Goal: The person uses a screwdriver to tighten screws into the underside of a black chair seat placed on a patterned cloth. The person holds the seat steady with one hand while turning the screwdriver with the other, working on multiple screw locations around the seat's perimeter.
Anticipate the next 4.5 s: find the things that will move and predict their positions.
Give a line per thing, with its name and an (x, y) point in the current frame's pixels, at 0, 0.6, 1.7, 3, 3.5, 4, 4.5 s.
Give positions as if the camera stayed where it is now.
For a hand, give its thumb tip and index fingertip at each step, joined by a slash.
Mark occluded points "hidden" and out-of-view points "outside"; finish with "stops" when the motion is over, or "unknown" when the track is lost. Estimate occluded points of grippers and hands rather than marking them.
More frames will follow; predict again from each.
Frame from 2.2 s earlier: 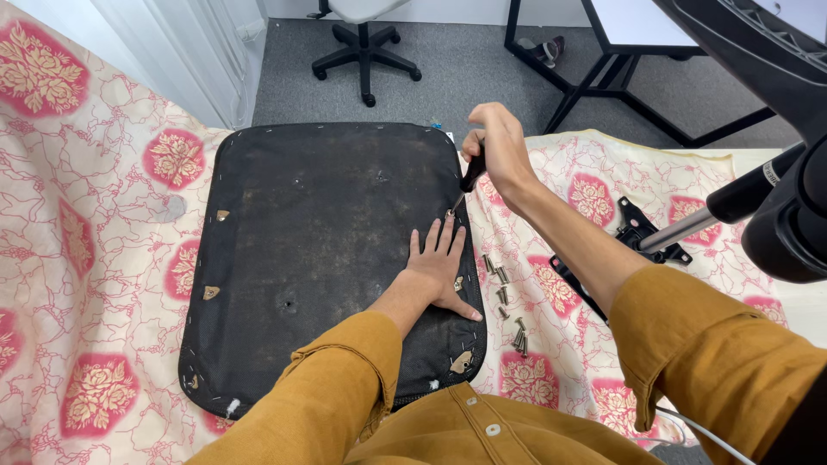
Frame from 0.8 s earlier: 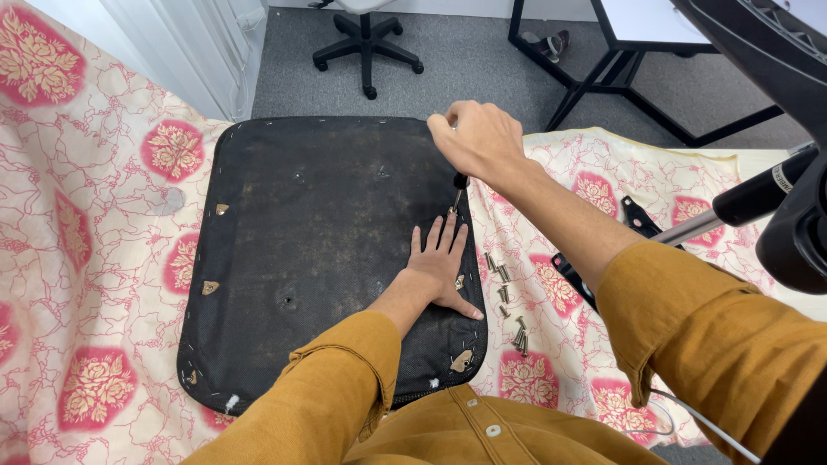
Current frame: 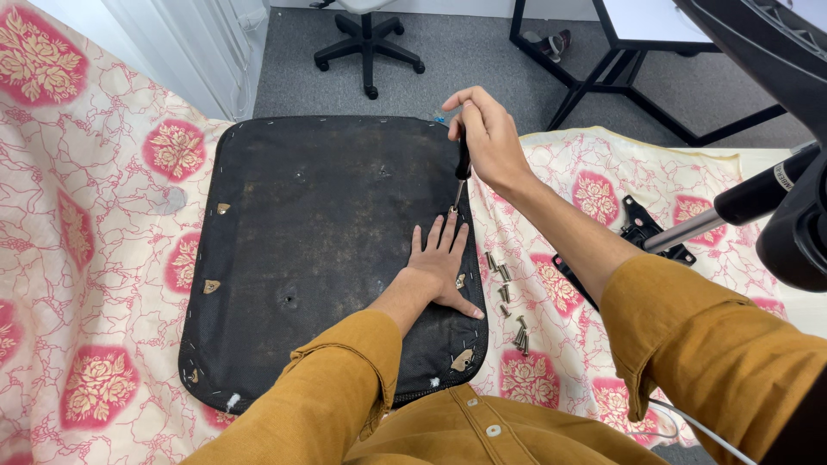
black-handled screwdriver: (463, 167) (465, 175) (469, 168) (459, 185) (467, 179) (482, 176) (473, 170)
right hand: (471, 102)/(449, 107) (463, 123)/(465, 134) (463, 116)/(470, 136) (449, 165)/(475, 181) (463, 132)/(488, 159) (487, 101)/(476, 128) (480, 117)/(472, 109)

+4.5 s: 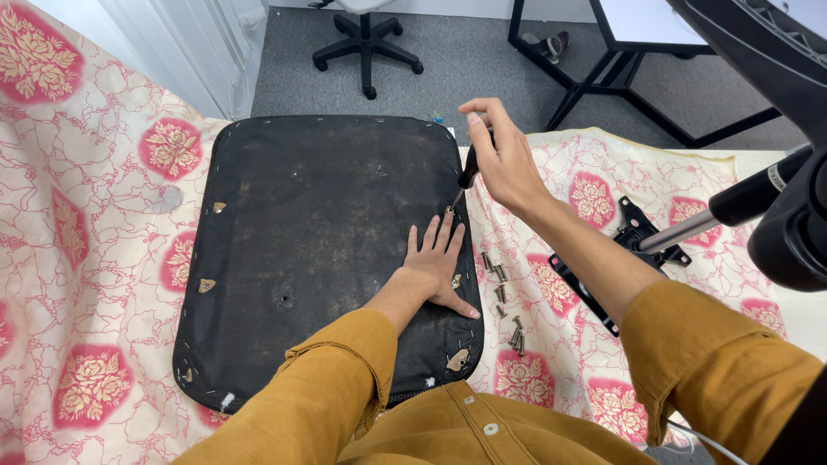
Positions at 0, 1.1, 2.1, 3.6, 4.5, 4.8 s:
black-handled screwdriver: (468, 172) (472, 182) (460, 177) (451, 188) hidden hidden
left hand: (473, 322)/(457, 224) (475, 320)/(459, 224) (476, 321)/(460, 223) (470, 177)/(454, 173) (465, 197)/(456, 189) (469, 254)/(452, 207)
right hand: (475, 119)/(466, 111) (452, 106)/(451, 143) (457, 108)/(459, 152) (403, 127)/(449, 139) (443, 136)/(433, 134) (451, 127)/(446, 112)

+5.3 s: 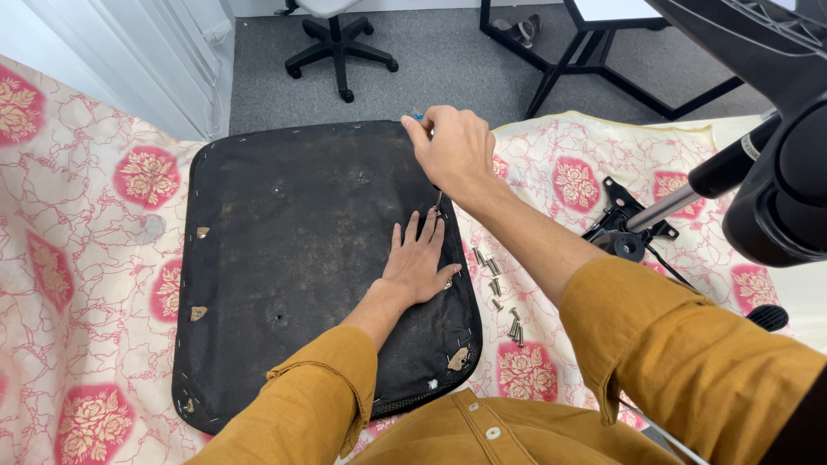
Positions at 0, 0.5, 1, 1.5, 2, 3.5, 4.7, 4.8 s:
black-handled screwdriver: (439, 198) (435, 199) (441, 189) (447, 180) (437, 183) (442, 177) stops
right hand: (407, 119)/(424, 138) (375, 109)/(397, 158) (361, 142)/(391, 182) (442, 81)/(449, 127) (412, 119)/(424, 130) (418, 152)/(455, 160) (417, 148)/(449, 139) (419, 150)/(455, 153)

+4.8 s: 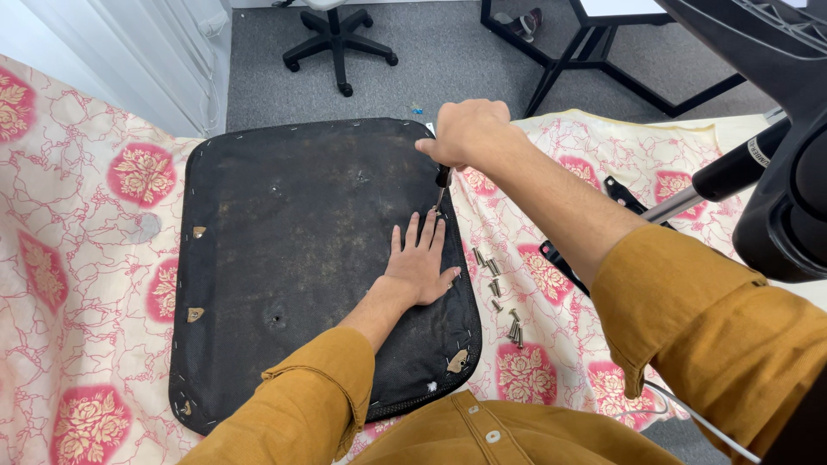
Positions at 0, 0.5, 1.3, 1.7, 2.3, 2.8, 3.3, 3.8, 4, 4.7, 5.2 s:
left hand: (456, 270)/(437, 221) (480, 287)/(435, 219) (469, 322)/(436, 220) stops
right hand: (421, 152)/(457, 155) (459, 162)/(442, 167) (441, 165)/(437, 161) (427, 160)/(445, 172) (456, 165)/(449, 160) (454, 169)/(444, 163) (450, 165)/(452, 143) (450, 167)/(453, 155) (453, 168)/(459, 157) (458, 173)/(450, 160) (455, 171)/(451, 162)

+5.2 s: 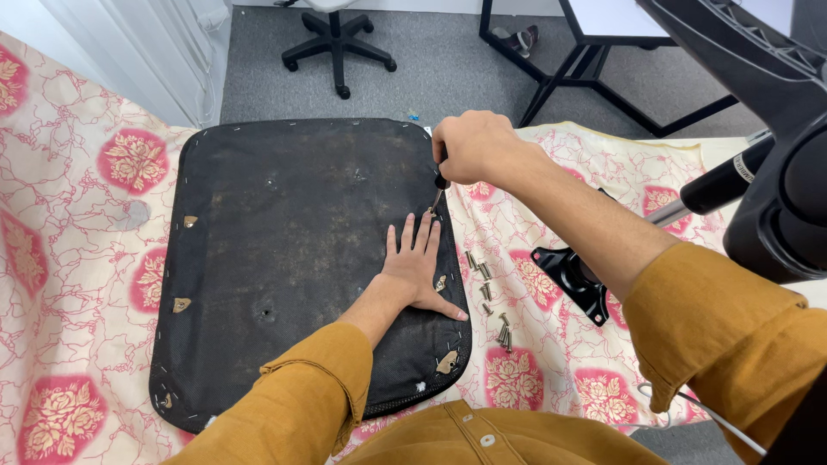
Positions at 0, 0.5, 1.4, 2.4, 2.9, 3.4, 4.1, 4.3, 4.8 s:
right hand: (451, 174)/(447, 166) (435, 155)/(456, 156) (452, 175)/(442, 169) (461, 179)/(449, 167) (442, 162)/(449, 161) (450, 166)/(460, 152) (428, 152)/(456, 171) (416, 176)/(449, 183) (463, 174)/(451, 169)

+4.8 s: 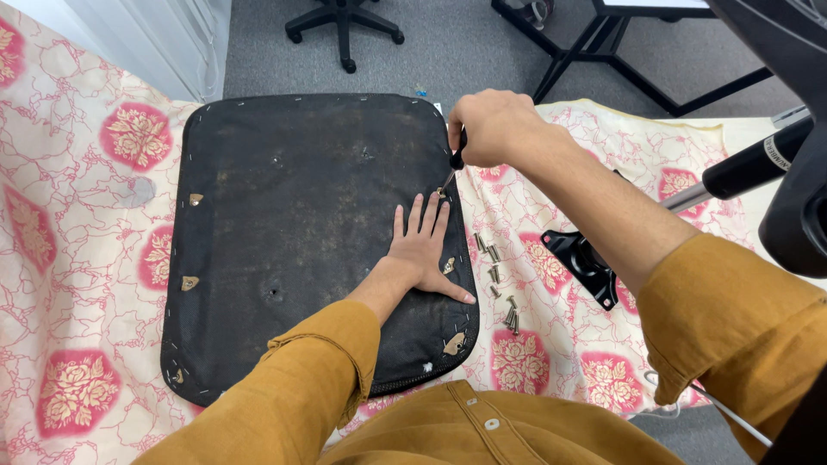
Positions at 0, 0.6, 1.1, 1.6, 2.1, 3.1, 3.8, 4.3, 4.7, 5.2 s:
left hand: (468, 307)/(441, 202) (467, 308)/(441, 205) (449, 319)/(441, 207) (450, 319)/(440, 204) (450, 319)/(442, 204) (451, 324)/(444, 210) stops
right hand: (474, 155)/(461, 150) (465, 150)/(454, 143) (470, 148)/(458, 137) (464, 146)/(454, 140) (461, 143)/(450, 140) (464, 142)/(456, 142) (480, 149)/(468, 138) (476, 143)/(461, 144) (442, 127)/(456, 137) (488, 152)/(465, 142)

